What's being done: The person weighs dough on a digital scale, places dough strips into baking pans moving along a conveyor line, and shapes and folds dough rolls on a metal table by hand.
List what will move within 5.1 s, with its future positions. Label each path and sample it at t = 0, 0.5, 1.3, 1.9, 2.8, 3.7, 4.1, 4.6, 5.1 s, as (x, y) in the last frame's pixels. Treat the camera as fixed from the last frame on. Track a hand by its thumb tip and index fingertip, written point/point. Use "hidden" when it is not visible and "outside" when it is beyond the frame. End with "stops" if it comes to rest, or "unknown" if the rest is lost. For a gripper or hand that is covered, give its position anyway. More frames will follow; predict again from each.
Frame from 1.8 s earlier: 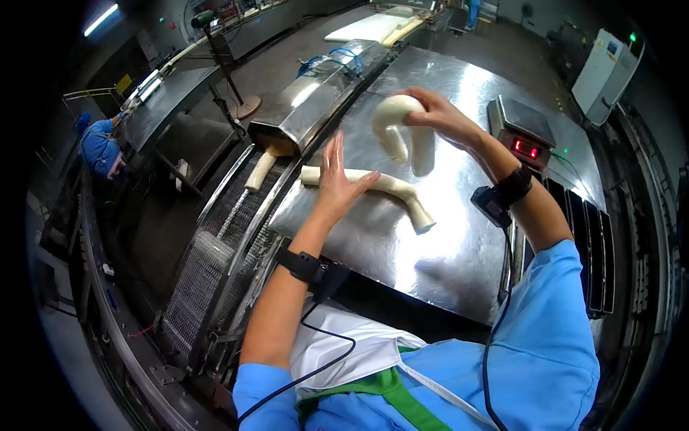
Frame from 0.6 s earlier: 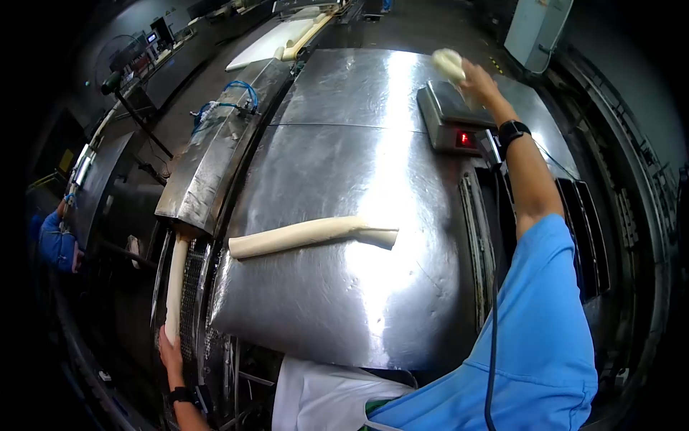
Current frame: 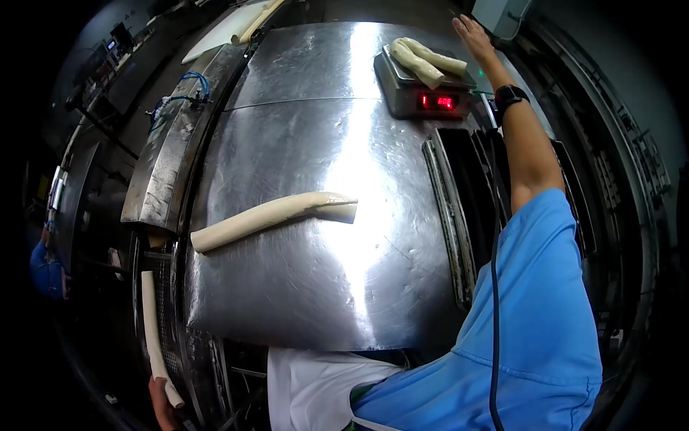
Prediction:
pale dough strip: (415, 56) (410, 51) (270, 169) (306, 37) hidden hidden hidden hidden hidden
pale dough strip: (276, 212) (276, 212) (276, 212) (276, 212) (244, 205) hidden hidden outside outside
pale dough strip: (153, 336) (205, 304) (261, 262) (261, 262) (249, 225) outside hidden outside outside
pale dough strip: hidden (141, 274) (141, 274) (142, 303) outside hidden hidden hidden hidden
pale dough strip: hidden hidden hidden hidden (142, 397) hidden hidden hidden (164, 406)
left hand: (162, 380)/(161, 374) (218, 335)/(214, 314) (235, 317)/(230, 303) (164, 356)/(147, 346) outside/(140, 430) outside outside outside outside
right hand: (452, 24)/(460, 13) (394, 69)/(397, 56) (291, 183)/(283, 162) (293, 15)/(295, 6) (306, 211)/(292, 188) unknown

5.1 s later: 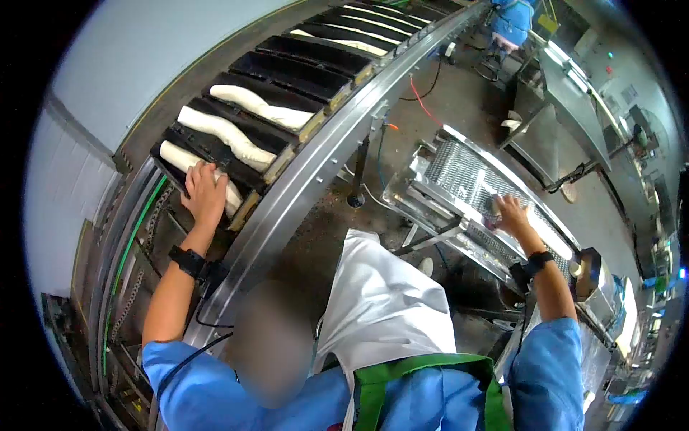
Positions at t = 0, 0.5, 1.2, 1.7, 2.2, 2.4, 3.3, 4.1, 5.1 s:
pale dough strip: (227, 134) (227, 134) (227, 134) (211, 146) (221, 84) (221, 84) (221, 84) hidden hidden
pale dough strip: (201, 175) (189, 174) (198, 162) (181, 132) (181, 132) (181, 132) (181, 132) hidden hidden
pale dough strip: (538, 226) (538, 90) (285, 81) (285, 81) (284, 64) (289, 65) (297, 36) hidden hidden
pale dough strip: hidden (571, 262) (568, 225) (567, 215) (512, 19) outside (288, 64) hidden hidden
pale dough strip: hidden hidden hidden hidden hidden hidden (579, 129) (568, 94) (601, 134)
left hand: (223, 177)/(213, 169) (217, 180)/(206, 167) (214, 178)/(205, 162) (231, 136)/(224, 139) (336, 77)/(332, 70) (349, 77)/(343, 77) (341, 34)/(331, 40) (294, 5)/(289, 9) (511, 70)/(510, 71)
right hand: (497, 223)/(496, 196) (592, 36)/(588, 21) (512, 176)/(507, 156) (547, 199)/(546, 183) outside outside (539, 121)/(534, 115) (541, 102)/(537, 96) (619, 144)/(618, 144)

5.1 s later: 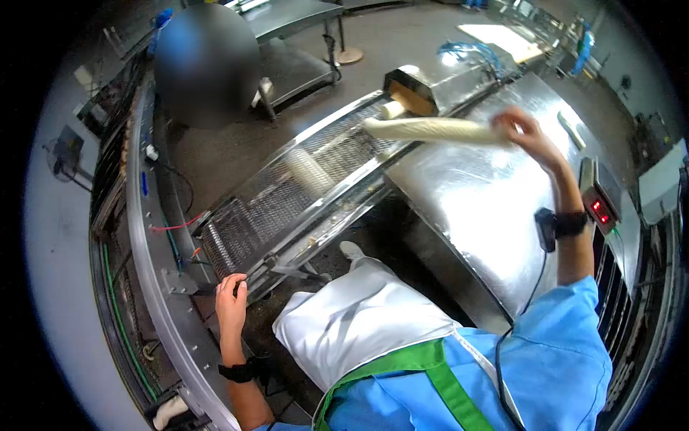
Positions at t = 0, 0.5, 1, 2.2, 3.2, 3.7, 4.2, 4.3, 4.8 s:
pale dough strip: (441, 130) (484, 162) (540, 131) (610, 176) hidden hidden (202, 211) (102, 272) (165, 391)
pale dough strip: (393, 109) (393, 109) (393, 109) (329, 142) (271, 204) (111, 392) (165, 416) (169, 418) (192, 428)
left hand: (243, 285)/(243, 279) (301, 257)/(302, 249) (505, 188)/(492, 122) (273, 188)/(268, 168) (233, 242)/(248, 214) (102, 391)/(87, 373) (164, 415)/(156, 411) (169, 414)/(164, 407) (189, 419)/(180, 422)
right hand: (502, 134)/(493, 119) (496, 187)/(499, 170) (539, 138)/(528, 113) (606, 190)/(613, 185) (529, 170)/(532, 157) (466, 171)/(468, 149) (232, 193)/(227, 97) (88, 285)/(82, 199) (164, 375)/(145, 374)

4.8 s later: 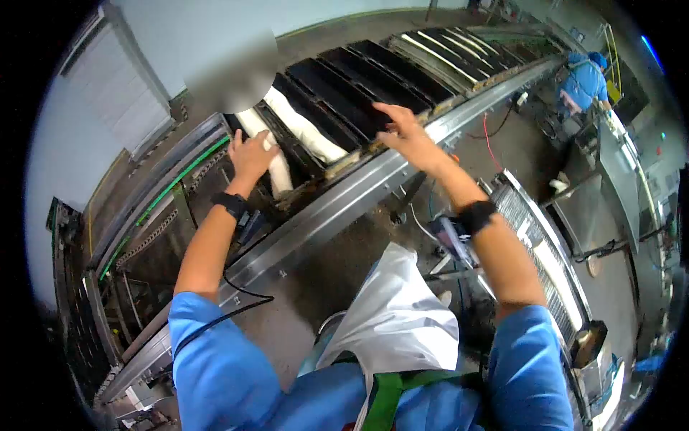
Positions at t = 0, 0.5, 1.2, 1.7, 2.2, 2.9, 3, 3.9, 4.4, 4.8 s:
pale dough strip: (266, 151) (282, 140) (284, 122) (286, 125) (285, 125) (287, 121) (290, 122) (276, 83) stops
pale dough strip: (554, 278) (545, 254) (493, 25) (367, 92) (367, 92) (367, 92) (367, 92) (349, 87) (369, 70) (373, 57)
pale dough strip: hidden (584, 330) hidden hidden (568, 280) (421, 64) (388, 82) (388, 82) (388, 82) (396, 71)
pale dough strip: hidden hidden hidden hidden hidden hidden hidden (623, 252) (475, 41) (433, 65)
left hand: (277, 148)/(266, 131) (289, 138)/(283, 124) (325, 153)/(318, 139) (317, 155)/(313, 141) (315, 157)/(312, 142) (316, 155)/(313, 141) (313, 155)/(309, 142) (372, 116)/(360, 112) (383, 105)/(375, 99) (411, 79)/(404, 72)
right hand: (383, 139)/(377, 105) (558, 306)/(568, 279) (515, 25)/(502, 26) (533, 251)/(536, 229) (557, 255)/(558, 245) (503, 70)/(508, 54) (508, 130)/(509, 108) (632, 232)/(635, 221) (527, 49)/(531, 39) (532, 129)/(528, 118)

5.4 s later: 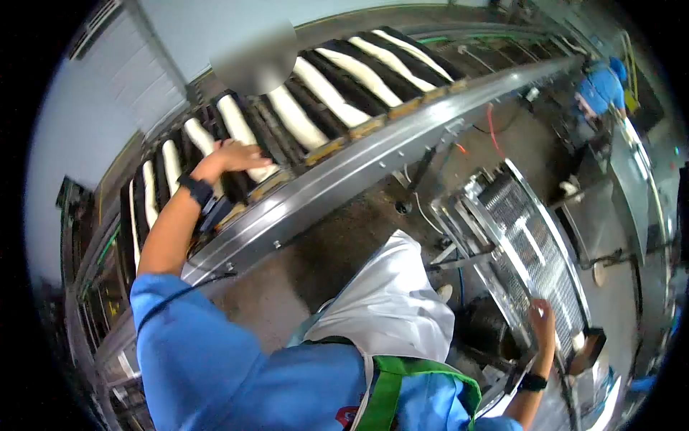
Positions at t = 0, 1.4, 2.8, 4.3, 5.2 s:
pale dough strip: (578, 340) (602, 324) (527, 429) outside outside
pale dough strip: hidden hidden (594, 368) (594, 368) (577, 286)
left hand: (268, 167)/(256, 154) (572, 298)/(590, 288) (527, 419)/(534, 404) (511, 345)/(519, 335) (553, 253)/(551, 243)
right hand: (530, 311)/(534, 302) (517, 419)/(536, 425) outside/(531, 430) outside outside

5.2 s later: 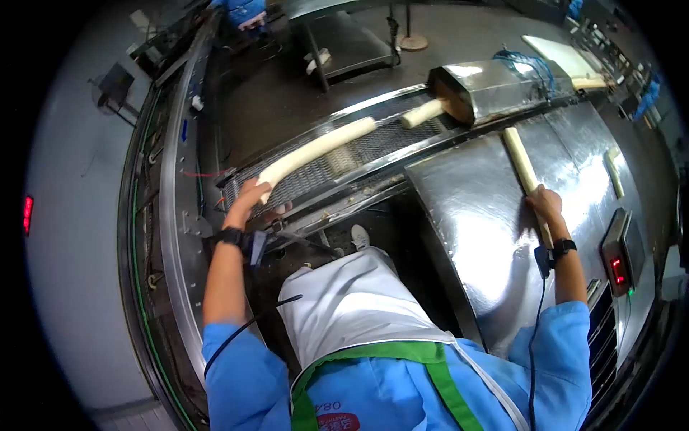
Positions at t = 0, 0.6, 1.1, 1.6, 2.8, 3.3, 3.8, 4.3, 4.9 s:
pale dough strip: (530, 183) (536, 191) (535, 172) (535, 158) (544, 184) stops
pale dough strip: (312, 151) (515, 193) (527, 182) (525, 158) (532, 184) stops
pale dough strip: (424, 112) (424, 112) (424, 112) (381, 120) (520, 206) (517, 197) (511, 183) stops
pale dough strip: hidden hidden hidden hidden (403, 117) (403, 117) (403, 117) (403, 117) (318, 151)
left hand: (270, 185)/(268, 183) (480, 203)/(468, 183) (404, 202)/(400, 187) (352, 160)/(346, 137) (455, 218)/(451, 198) (405, 216)/(400, 201) (358, 214)/(357, 200) (328, 187)/(317, 164) (278, 183)/(270, 167)
right hand: (528, 199)/(539, 194) (541, 201)/(543, 194) (515, 196)/(521, 162) (510, 157)/(519, 144) (534, 203)/(539, 183) (530, 196)/(529, 196) (521, 203)/(528, 193) (519, 229)/(529, 193) (530, 241)/(537, 221)

